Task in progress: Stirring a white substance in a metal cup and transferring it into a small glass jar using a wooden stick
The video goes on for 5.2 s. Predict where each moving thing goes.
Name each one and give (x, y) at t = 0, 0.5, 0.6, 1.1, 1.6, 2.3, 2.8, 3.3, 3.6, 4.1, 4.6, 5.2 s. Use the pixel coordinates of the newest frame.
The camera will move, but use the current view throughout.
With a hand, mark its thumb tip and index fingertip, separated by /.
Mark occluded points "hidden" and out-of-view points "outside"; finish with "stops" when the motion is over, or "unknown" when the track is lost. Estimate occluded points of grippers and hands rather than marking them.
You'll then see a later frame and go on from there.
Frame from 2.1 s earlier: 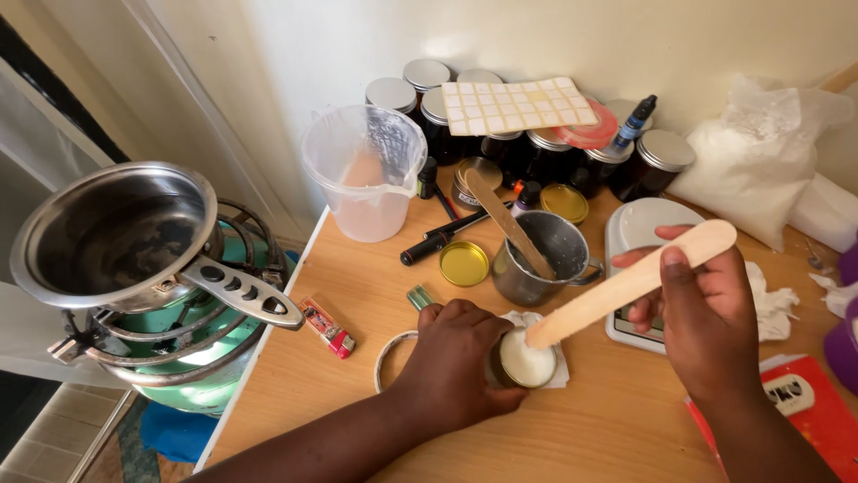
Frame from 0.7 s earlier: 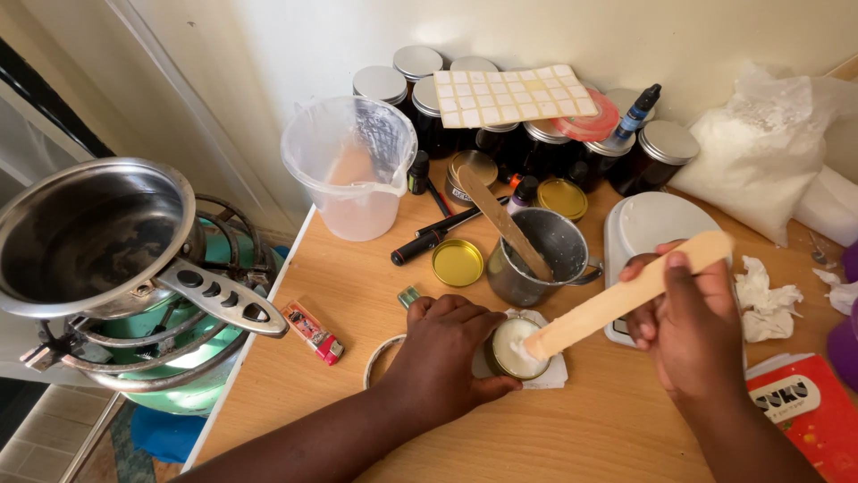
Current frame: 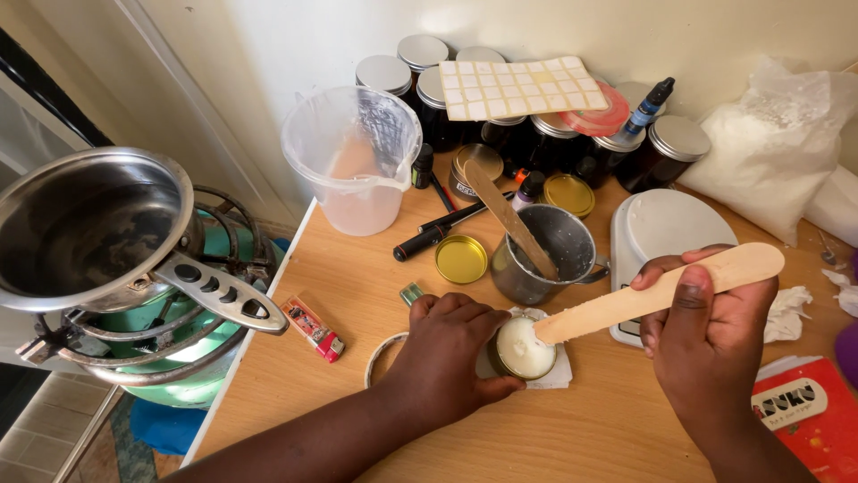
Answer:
light wooden craft stick: (658, 294) (638, 295) (634, 293) (607, 301) (679, 290) (670, 298) (632, 301) (638, 300) (687, 304) (657, 300) (623, 304) (679, 314)
right hand: (694, 269)/(698, 265) (677, 266)/(675, 264) (673, 264)/(668, 261) (650, 265)/(641, 269) (728, 256)/(721, 249) (702, 272)/(705, 266) (668, 272)/(667, 268) (682, 265)/(676, 263) (721, 281)/(727, 274) (690, 273)/(690, 269) (664, 273)/(658, 270) (704, 299)/(714, 285)

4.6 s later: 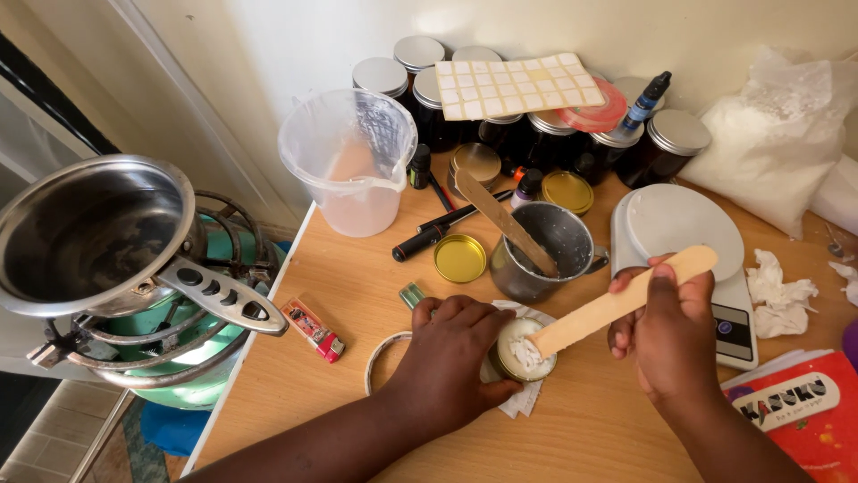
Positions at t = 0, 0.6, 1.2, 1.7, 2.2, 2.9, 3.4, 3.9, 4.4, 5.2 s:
light wooden craft stick: (622, 302) (675, 311) (636, 299) (627, 300) (629, 294) (671, 303) (621, 297) (669, 288) (704, 308) (666, 288)
left hand: (519, 393)/(516, 318) (521, 392)/(520, 318) (522, 396)/(521, 317) (524, 395)/(524, 315) (527, 389)/(519, 308) (528, 382)/(527, 317) (531, 385)/(523, 317) (535, 399)/(521, 296) (527, 386)/(529, 316) (525, 390)/(519, 315)
right hand: (663, 270)/(656, 267) (699, 296)/(709, 282) (670, 269)/(668, 267) (664, 268)/(656, 263) (672, 265)/(657, 259) (681, 294)/(696, 282) (652, 266)/(650, 262) (704, 258)/(699, 252) (719, 298)/(733, 285) (686, 265)/(690, 259)

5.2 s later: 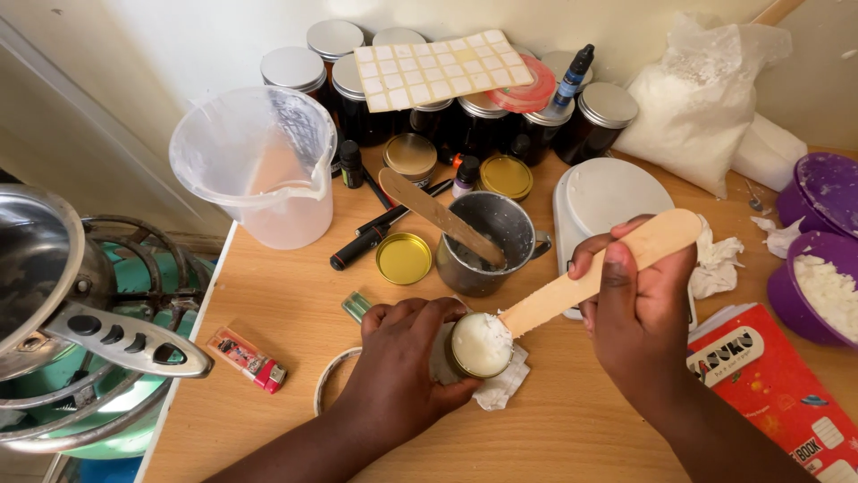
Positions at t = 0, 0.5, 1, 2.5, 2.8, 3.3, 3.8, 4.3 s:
light wooden craft stick: (599, 274) (575, 277) (596, 267) (612, 291) (610, 305) (594, 285) (584, 288) (573, 278)
left hand: (477, 390)/(463, 313) (475, 390)/(461, 315) (479, 389)/(457, 297) (474, 396)/(457, 288) (474, 387)/(459, 293) (474, 387)/(457, 294) (472, 389)/(457, 294) (466, 390)/(464, 296)
right hand: (616, 249)/(619, 242) (598, 247)/(597, 243) (623, 238)/(619, 232) (624, 277)/(633, 261) (609, 295)/(627, 284) (604, 265)/(614, 259) (600, 263)/(605, 255) (606, 245)/(597, 243)

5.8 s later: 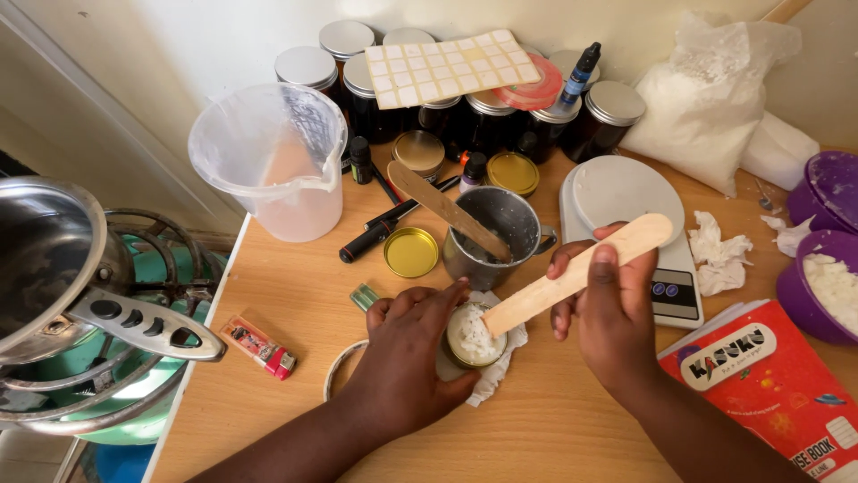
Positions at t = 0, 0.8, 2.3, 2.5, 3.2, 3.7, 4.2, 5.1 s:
light wooden craft stick: (576, 275) (587, 278) (598, 330) (590, 342) (593, 372) (593, 356) (590, 351) (595, 280)
left hand: (478, 380)/(467, 284) (475, 375)/(468, 288) (490, 386)/(472, 286) (492, 388)/(469, 284) (498, 393)/(500, 319) (505, 397)/(495, 326) (501, 394)/(478, 294) (480, 380)/(461, 274)
right hand: (605, 252)/(595, 245) (595, 261)/(602, 253) (596, 335)/(598, 318) (587, 349)/(588, 333) (579, 376)/(569, 357) (584, 361)/(568, 339) (596, 363)/(574, 348) (602, 263)/(606, 258)

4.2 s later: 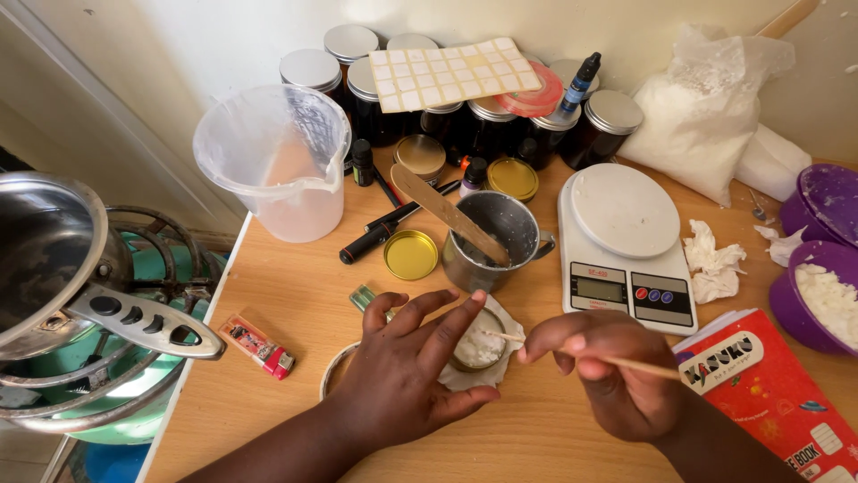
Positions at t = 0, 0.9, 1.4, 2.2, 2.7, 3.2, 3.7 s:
light wooden craft stick: (587, 353) (592, 284) (579, 272) (597, 289) (569, 275) (607, 287) (595, 278)
left hand: (498, 395)/(477, 296) (478, 382)/(460, 276) (476, 383)/(458, 275) (472, 375)/(463, 284) (472, 376)/(461, 283) stops
right hand: (593, 364)/(571, 350) (599, 267)/(603, 263) (590, 253)/(590, 251) (587, 285)/(596, 269) (576, 258)/(579, 253) (600, 283)/(613, 263) (588, 271)/(603, 257)

